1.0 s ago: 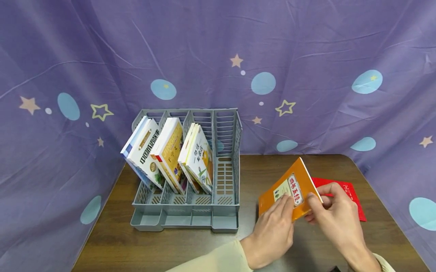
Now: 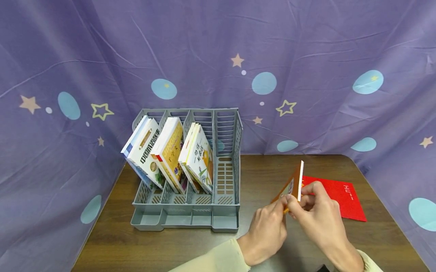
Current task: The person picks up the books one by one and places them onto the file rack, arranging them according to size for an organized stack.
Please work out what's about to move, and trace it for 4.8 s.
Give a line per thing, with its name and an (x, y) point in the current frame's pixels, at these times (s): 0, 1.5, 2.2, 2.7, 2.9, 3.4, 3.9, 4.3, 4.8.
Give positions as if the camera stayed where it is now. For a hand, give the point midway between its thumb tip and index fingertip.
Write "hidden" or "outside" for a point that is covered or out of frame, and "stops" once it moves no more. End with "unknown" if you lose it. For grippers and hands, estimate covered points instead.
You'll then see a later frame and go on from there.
orange book: (292, 187) (268, 183) (227, 171) (212, 166) (207, 164) (209, 159) (214, 152) (220, 148) (220, 146)
left hand: (280, 212) (253, 193) (215, 177) (200, 172) (196, 170) (199, 165) (206, 159) (214, 161) (215, 159)
right hand: (289, 198) (312, 182) (333, 182) (342, 186) (344, 188) (349, 193) (350, 200) (348, 207) (346, 209)

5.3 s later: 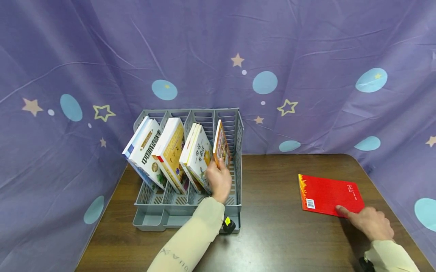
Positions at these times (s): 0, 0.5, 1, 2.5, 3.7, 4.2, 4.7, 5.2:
orange book: (221, 147) (223, 147) (223, 147) (219, 154) stops
red book: (330, 196) (330, 196) (330, 196) (329, 195) hidden (329, 194) (326, 193) (317, 195)
left hand: (217, 158) (217, 158) (218, 159) (217, 169) (219, 182) (226, 188) (231, 195) (240, 202)

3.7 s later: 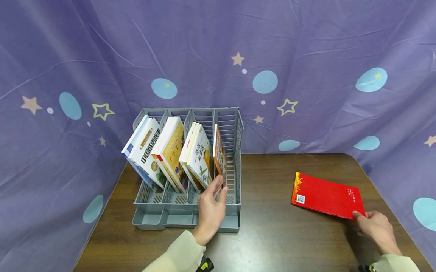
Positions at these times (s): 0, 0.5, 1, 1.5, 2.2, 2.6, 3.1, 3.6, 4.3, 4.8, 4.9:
red book: hidden (328, 193) (326, 193) (317, 194) (300, 199) (291, 198) (286, 196) (285, 192) (280, 184) (275, 179) (270, 175)
left hand: (219, 182) (225, 188) (231, 194) (240, 201) (271, 221) (285, 226) (286, 220) (281, 214) (274, 210) (259, 193) (255, 191)

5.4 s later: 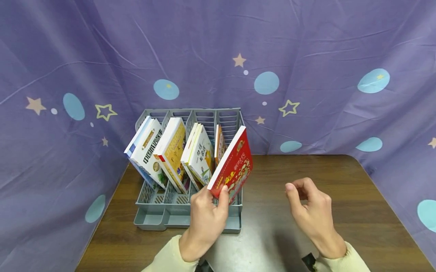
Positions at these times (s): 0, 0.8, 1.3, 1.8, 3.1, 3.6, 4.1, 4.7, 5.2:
red book: (233, 166) (213, 162) (215, 158) (222, 158) (226, 151) stops
left hand: (222, 185) (203, 176) (206, 170) (214, 171) (220, 161) (220, 164) (224, 162) (227, 162) (227, 160)
right hand: (285, 187) (259, 187) (243, 193) (236, 196) stops

